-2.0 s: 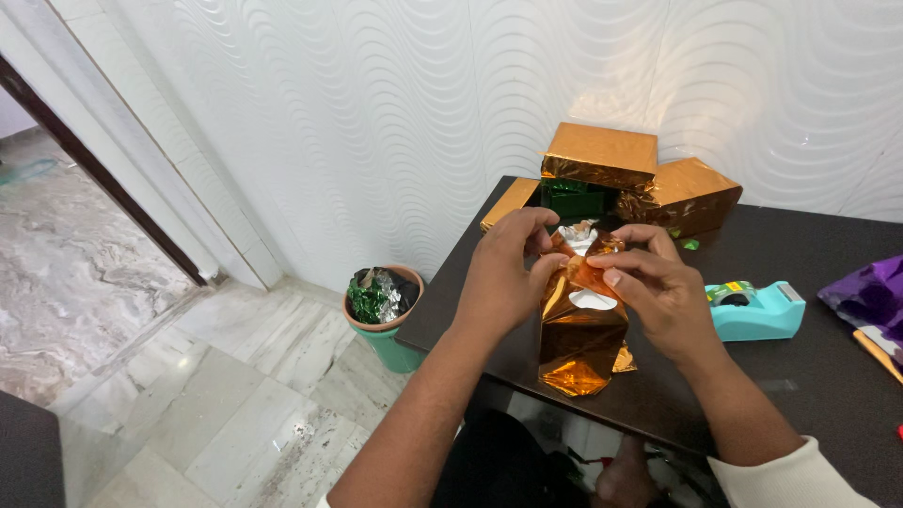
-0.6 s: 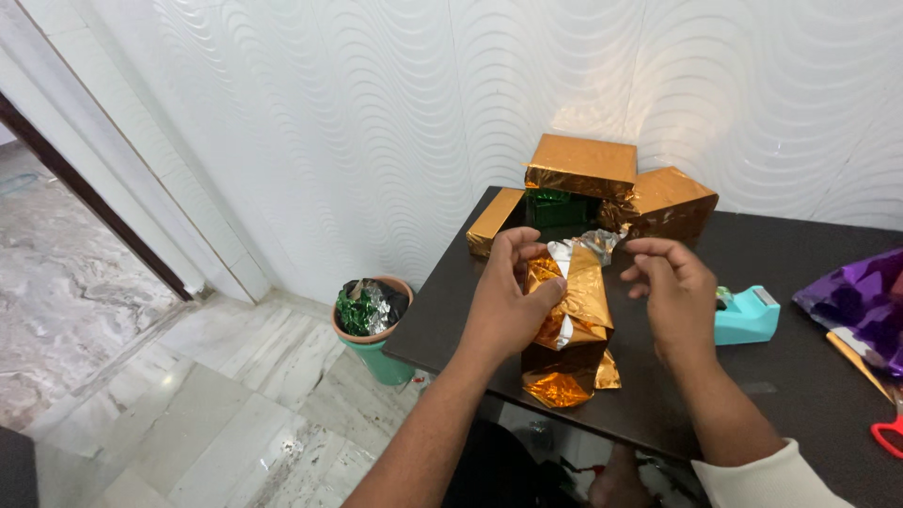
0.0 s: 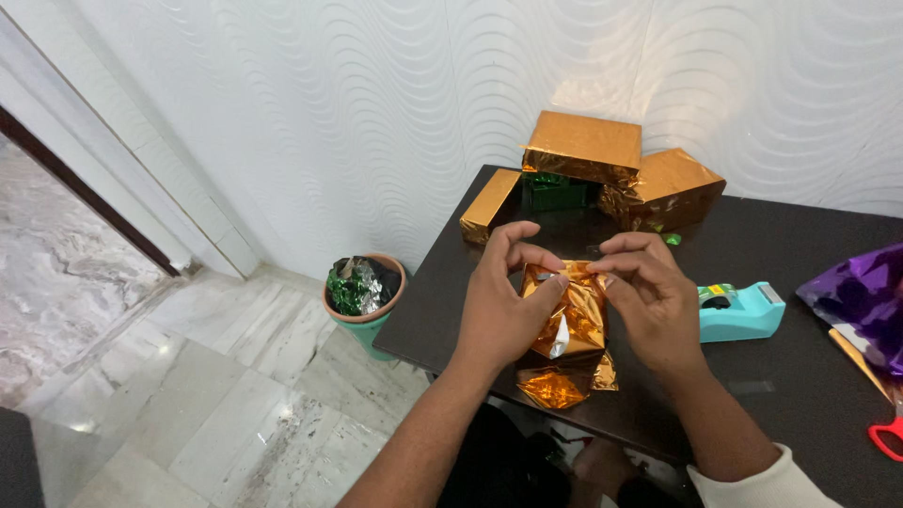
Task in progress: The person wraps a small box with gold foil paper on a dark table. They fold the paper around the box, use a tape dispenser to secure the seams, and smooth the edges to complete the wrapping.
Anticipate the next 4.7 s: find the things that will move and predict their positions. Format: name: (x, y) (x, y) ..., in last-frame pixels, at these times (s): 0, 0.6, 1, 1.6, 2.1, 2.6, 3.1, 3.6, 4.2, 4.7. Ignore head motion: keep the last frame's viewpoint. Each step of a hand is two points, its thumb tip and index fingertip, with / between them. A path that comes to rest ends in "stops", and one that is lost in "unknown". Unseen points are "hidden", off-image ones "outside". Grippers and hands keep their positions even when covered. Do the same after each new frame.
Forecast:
small box wrapped in gold foil: (563, 327) (576, 338) (604, 347) (612, 340) (607, 348) (613, 344) (611, 355) (616, 358) (619, 352) (622, 348)
left hand: (561, 282)/(536, 232) (573, 289)/(575, 270) (543, 371)/(591, 319) (589, 359)/(600, 345) (590, 351)/(602, 309) (600, 344)/(609, 290) (604, 354)/(611, 313) (611, 351)/(618, 311) (617, 341)/(625, 301) (614, 338)/(619, 296)
right hand: (606, 280)/(594, 268) (611, 315)/(606, 296) (620, 409)/(632, 319) (605, 384)/(640, 322) (610, 364)/(640, 328) (678, 349)/(696, 283) (654, 373)/(650, 327) (646, 352)/(653, 332) (629, 355)/(656, 321) (644, 356)/(666, 344)

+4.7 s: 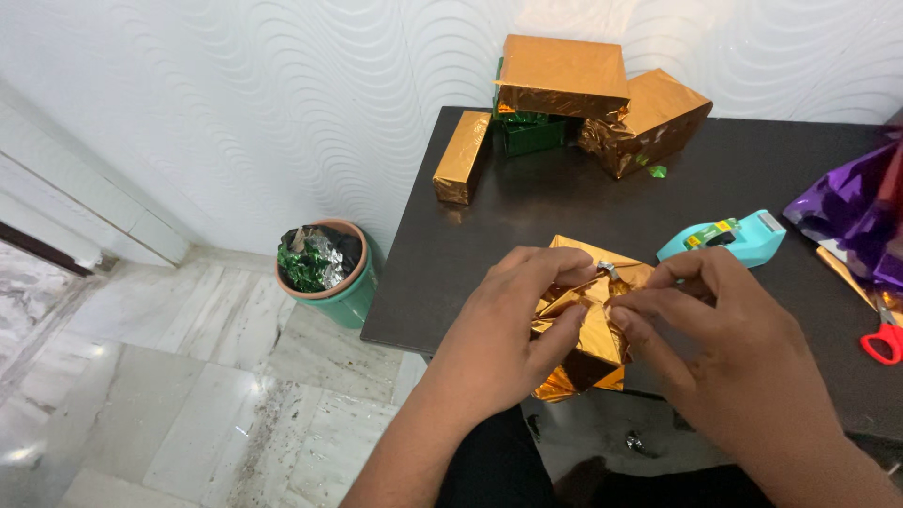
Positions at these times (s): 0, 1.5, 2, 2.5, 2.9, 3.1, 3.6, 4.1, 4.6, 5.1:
small box wrapped in gold foil: (588, 319) (562, 317) (550, 314) (558, 309) (553, 306) (553, 295) (551, 292) (546, 302) stops
left hand: (580, 312)/(582, 260) (479, 323)/(482, 295) (505, 321)/(499, 285) (502, 334)/(539, 296) (509, 335)/(472, 297) (516, 334)/(482, 332) (530, 321)/(519, 297) (534, 315)/(526, 315) (538, 315)/(531, 300) (538, 303)/(516, 271)
right hand: (613, 324)/(635, 305) (613, 335)/(609, 296) (602, 308)/(601, 280) (581, 337)/(602, 309) (585, 332)/(589, 323) (587, 325)/(595, 307) (581, 326)/(581, 315) (572, 312)/(583, 314) (570, 302)/(588, 278) (572, 296)/(597, 277)

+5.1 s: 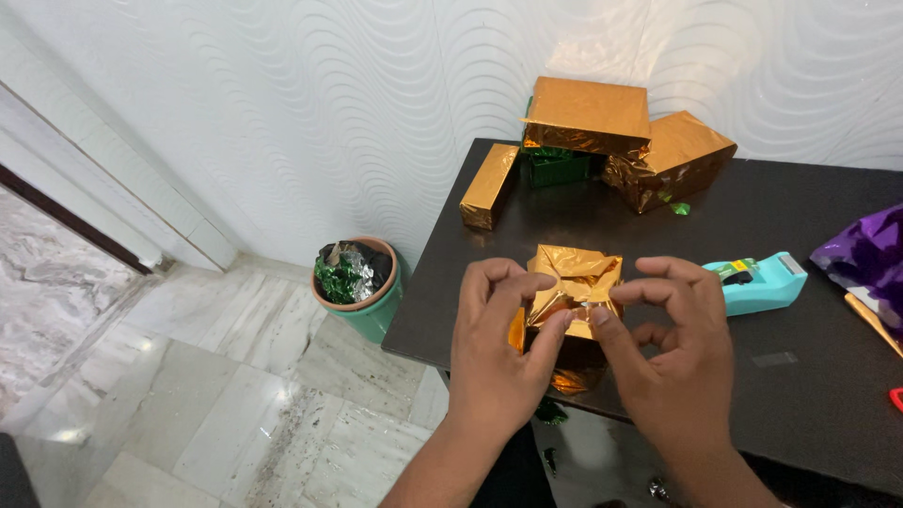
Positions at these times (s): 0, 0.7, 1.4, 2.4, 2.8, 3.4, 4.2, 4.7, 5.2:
small box wrapped in gold foil: (571, 313) (576, 301) (585, 280) (599, 281) (600, 281) (600, 280) (608, 276) stops
strip of clear tape: (773, 358) (773, 358) (773, 358) (773, 358) (773, 358) (773, 358) (773, 358) (782, 335) (792, 335)
left hand: (565, 317)/(546, 285) (568, 316)/(561, 293) (580, 311)/(548, 261) (590, 312)/(567, 258) (593, 313)/(567, 259) (595, 313)/(570, 259) (605, 312)/(580, 259) (617, 310)/(588, 255) (617, 308)/(585, 254)
right hand: (599, 312)/(624, 296) (602, 302)/(630, 244) (778, 330)/(783, 318) (789, 339)/(787, 330) (789, 349)/(789, 342) (793, 349)/(792, 337) (795, 340)/(789, 320) (801, 335)/(808, 335) (790, 340)/(793, 330)

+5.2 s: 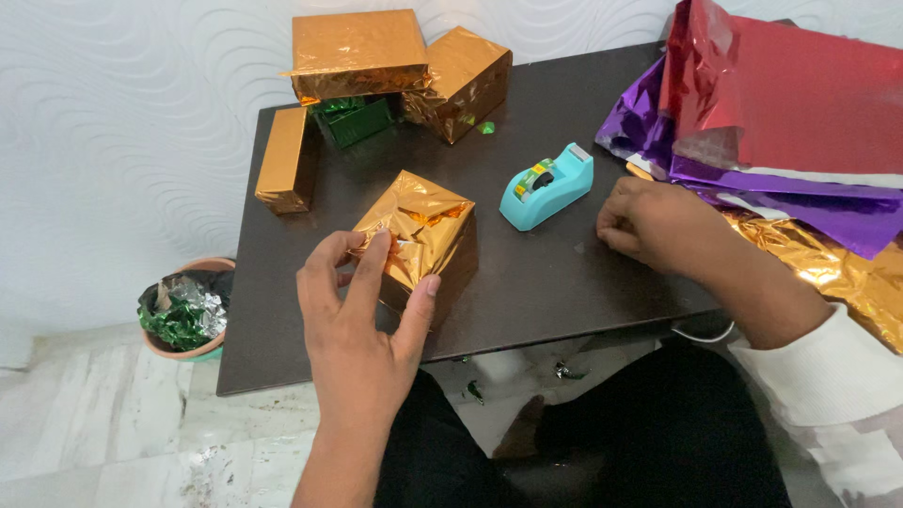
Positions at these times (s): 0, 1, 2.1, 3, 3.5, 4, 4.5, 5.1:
small box wrapped in gold foil: (418, 246) (418, 246) (390, 257) (414, 248) (427, 230) (401, 310) stops
strip of clear tape: (594, 243) (592, 244) (415, 254) (425, 245) (427, 232) hidden hidden hidden
left hand: (434, 281)/(382, 237) (434, 281)/(382, 237) (403, 258)/(409, 238) (414, 253)/(401, 229) (411, 238)/(399, 217) (348, 284)/(321, 260) (613, 373)/(619, 329) (626, 374)/(613, 313)
right hand: (607, 239)/(607, 229) (603, 235)/(609, 228) (425, 259)/(480, 257) (443, 252)/(472, 245) (441, 235)/(488, 196) (571, 253)/(581, 251) (689, 355)/(689, 324) (674, 386)/(679, 364)

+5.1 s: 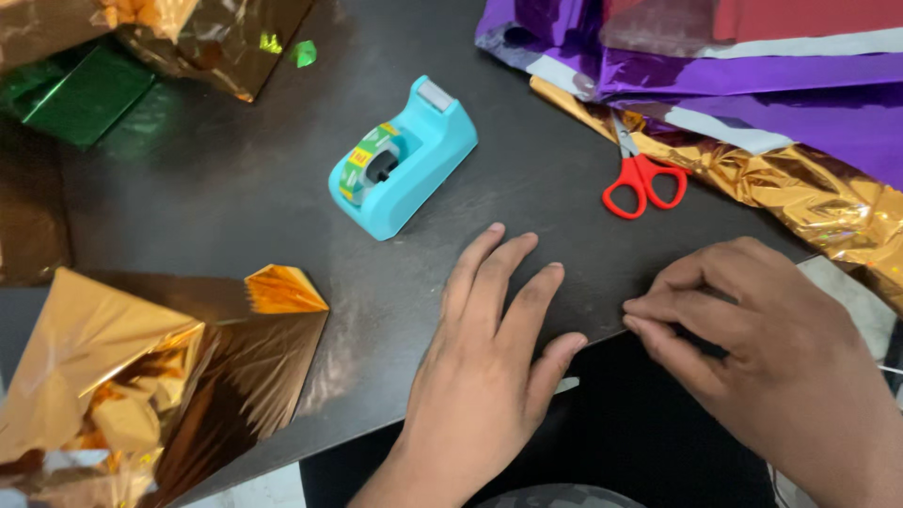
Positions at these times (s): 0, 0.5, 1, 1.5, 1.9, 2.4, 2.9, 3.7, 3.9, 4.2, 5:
small box wrapped in gold foil: (148, 388) (148, 388) (148, 388) (148, 388) (267, 393) (289, 398) (304, 385) (266, 400) (288, 412) (291, 409) (366, 490)
short piece of clear tape: (607, 316) (634, 323) (648, 311) hidden hidden outside outside hidden hidden hidden hidden
left hand: (578, 349)/(553, 271) (581, 343)/(560, 277) (590, 403)/(572, 347) outside (283, 434)/(197, 403) (284, 416)/(216, 391) (307, 417)/(232, 386) (279, 409)/(135, 359) (269, 482)/(104, 422) (357, 497)/(145, 459) (181, 473)/(302, 406)
right hand: (644, 337)/(649, 309) (660, 300)/(668, 273) (674, 269)/(679, 259) (362, 380)/(376, 338) (123, 441)/(180, 383) (197, 370)/(240, 349) (233, 392)/(279, 340) (203, 309)/(211, 204) (324, 229)/(346, 169) (425, 377)/(410, 319) outside/(381, 381)

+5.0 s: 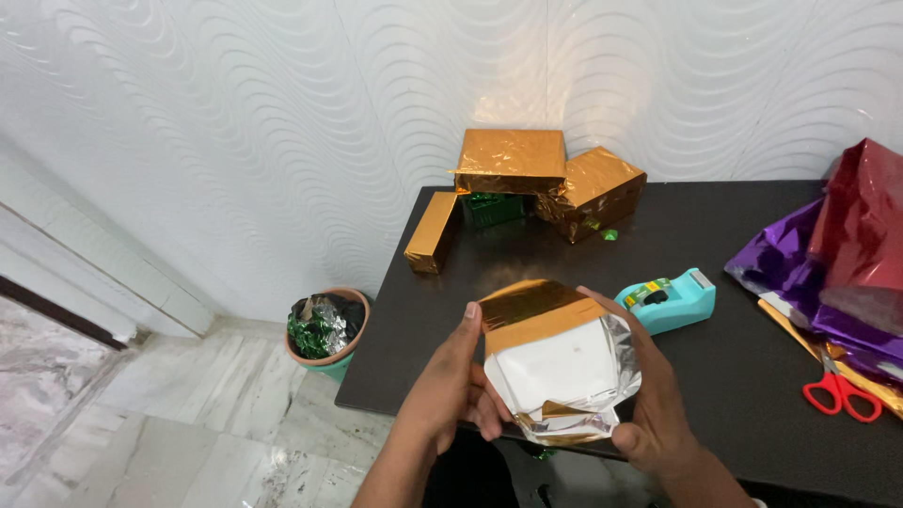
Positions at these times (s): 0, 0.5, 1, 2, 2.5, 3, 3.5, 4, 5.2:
small box wrapped in gold foil: (556, 361) (563, 332) (557, 318) (551, 308) (550, 311) (538, 302) (536, 307) (538, 307) (540, 292)
left hand: (465, 309)/(498, 335) (493, 338)/(478, 363) (525, 341)/(493, 317) (514, 317)/(509, 314) (519, 312)/(512, 293) (522, 321)/(520, 310) (529, 323)/(510, 298) (514, 334)/(483, 294) (536, 309)/(516, 290)
right hand: (616, 427)/(596, 304) (584, 366)/(603, 321) (561, 364)/(601, 297) (574, 328)/(597, 300) (580, 320)/(592, 315) (568, 315)/(578, 315) (562, 330)/(584, 313) (573, 317)/(590, 318) (563, 321)/(571, 315)

